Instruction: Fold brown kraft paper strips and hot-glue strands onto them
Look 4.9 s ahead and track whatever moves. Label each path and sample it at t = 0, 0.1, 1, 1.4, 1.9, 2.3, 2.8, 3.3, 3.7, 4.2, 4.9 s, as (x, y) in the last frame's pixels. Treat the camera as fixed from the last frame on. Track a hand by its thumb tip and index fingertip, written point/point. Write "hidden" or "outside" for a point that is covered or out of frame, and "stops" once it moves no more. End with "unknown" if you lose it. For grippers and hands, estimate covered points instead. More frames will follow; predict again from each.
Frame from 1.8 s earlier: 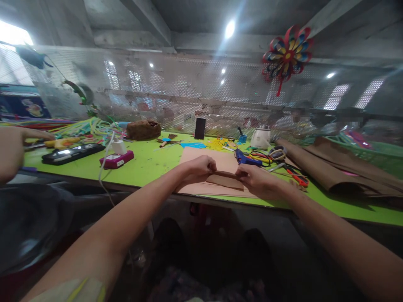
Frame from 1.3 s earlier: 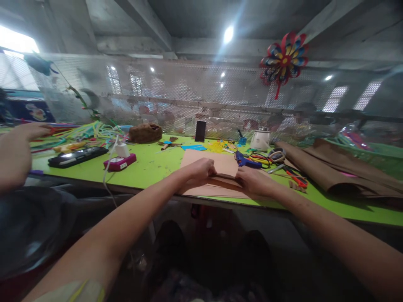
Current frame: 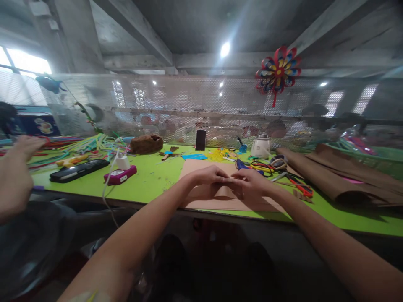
folded brown kraft paper strip: (229, 182) (228, 184) (228, 187) (228, 187) (227, 191) (228, 191) (226, 185) (232, 176) (224, 176) (227, 185) (226, 189)
left hand: (230, 183)/(231, 186) (230, 183)/(230, 185) (225, 187)/(221, 190) (225, 188)/(222, 189) (225, 189)/(221, 189) (221, 189)/(219, 188) (215, 185)/(218, 185) (222, 187)/(223, 185) (221, 185)/(227, 183) (228, 186)/(225, 188) (224, 187)/(224, 187)
right hand: (233, 183)/(233, 183) (231, 184)/(233, 189) (234, 188)/(235, 191) (232, 189)/(232, 191) (230, 189)/(230, 190) (237, 189)/(237, 190) (239, 185)/(239, 186) (238, 188)/(223, 174) (228, 181)/(223, 182) (227, 187)/(230, 191) (228, 186)/(227, 190)

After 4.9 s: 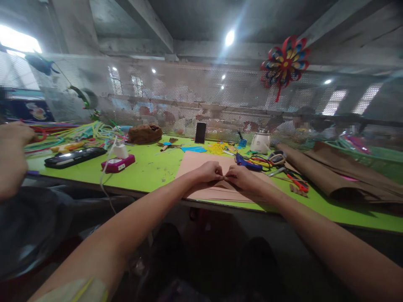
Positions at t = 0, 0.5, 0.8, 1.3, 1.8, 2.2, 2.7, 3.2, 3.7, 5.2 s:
folded brown kraft paper strip: (224, 180) (225, 179) (225, 179) (225, 180) (228, 177) (226, 177) (227, 178) (228, 175) (229, 178) (232, 171)
right hand: (226, 178)/(224, 182) (236, 179)/(234, 183) (237, 180)/(234, 183) (236, 184)/(237, 185) (238, 183)/(238, 184) (240, 182)/(237, 184) (230, 176)/(236, 184) (231, 174)/(236, 181) (232, 177)/(241, 183) (248, 160)/(243, 164)

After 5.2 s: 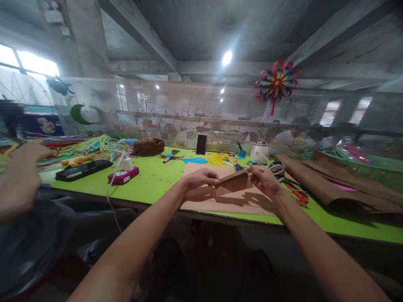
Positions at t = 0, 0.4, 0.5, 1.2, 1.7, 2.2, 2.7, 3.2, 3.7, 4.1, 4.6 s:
folded brown kraft paper strip: (232, 182) (239, 186) (239, 184) (230, 190) (227, 193) (225, 196) (226, 195) (228, 196) (228, 198) (223, 192) (225, 190)
left hand: (221, 184)/(220, 188) (220, 192)/(220, 194) (219, 194)/(219, 197) (227, 188)/(225, 189) (226, 193)/(225, 194) (225, 194)/(223, 195) (214, 192)/(220, 194) (211, 193)/(220, 195) (219, 196)/(220, 198) (220, 181)/(224, 183) (233, 188)/(226, 195)
right hand: (247, 171)/(244, 175) (238, 194)/(226, 189) (234, 196)/(225, 194) (232, 195)/(240, 195) (231, 195)/(231, 197) (229, 195)/(231, 198) (234, 197)/(234, 199) (241, 198)/(240, 201) (238, 201)/(240, 202) (238, 201)/(240, 202) (242, 190)/(241, 194)

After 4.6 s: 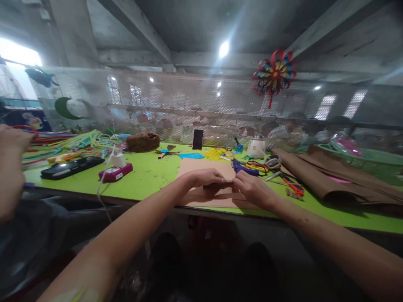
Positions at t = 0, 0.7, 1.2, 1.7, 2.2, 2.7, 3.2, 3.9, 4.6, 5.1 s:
folded brown kraft paper strip: (222, 185) (226, 178) (225, 178) (224, 177) (224, 175) (224, 174) (223, 176) (228, 169) (224, 184) (224, 189)
left hand: (230, 183)/(223, 190) (227, 179)/(225, 184) (225, 178)/(220, 185) (223, 178)/(216, 185) (222, 175)/(210, 180) (216, 164)/(219, 178) (219, 177)/(213, 181) (217, 178)/(222, 183) (225, 187)/(220, 187) (223, 190)/(221, 190)
right hand: (238, 185)/(237, 188) (227, 175)/(232, 182) (231, 174)/(234, 180) (233, 173)/(237, 182) (235, 170)/(240, 177) (236, 169)/(239, 176) (233, 170)/(237, 178) (226, 177)/(221, 175) (227, 190)/(230, 190) (227, 190)/(226, 190)

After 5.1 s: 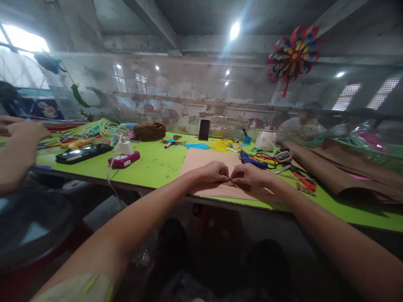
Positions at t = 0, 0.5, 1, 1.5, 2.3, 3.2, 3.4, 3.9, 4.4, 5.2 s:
left hand: (229, 181)/(226, 180) (225, 180)/(226, 182) (221, 178)/(226, 183) (219, 179)/(224, 183) (222, 180)/(221, 179) (226, 183)/(224, 181) (226, 183)/(223, 181) (222, 183)/(221, 181) (238, 174)/(235, 183) (237, 175)/(233, 182)
right hand: (232, 181)/(232, 181) (239, 181)/(238, 183) (245, 182)/(244, 185) (248, 184)/(244, 185) (243, 189)/(245, 189) (246, 183)/(243, 185) (247, 185)/(242, 186) (240, 184)/(240, 188) (238, 183)/(234, 178) (237, 174)/(237, 179)

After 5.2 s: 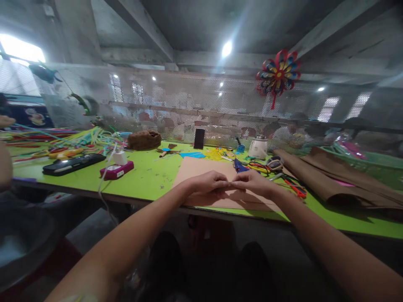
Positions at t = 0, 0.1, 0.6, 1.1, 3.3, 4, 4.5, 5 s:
left hand: (232, 184)/(229, 192) (232, 185)/(229, 191) (230, 189)/(228, 190) (222, 186)/(220, 190) (225, 187)/(225, 187) (225, 192)/(225, 192) stops
right hand: (232, 184)/(233, 188) (232, 184)/(233, 187) (230, 187)/(231, 191) (232, 187)/(233, 191) (229, 193)/(235, 193) (228, 192)/(230, 193) (230, 191)/(231, 194) (232, 190)/(232, 194)

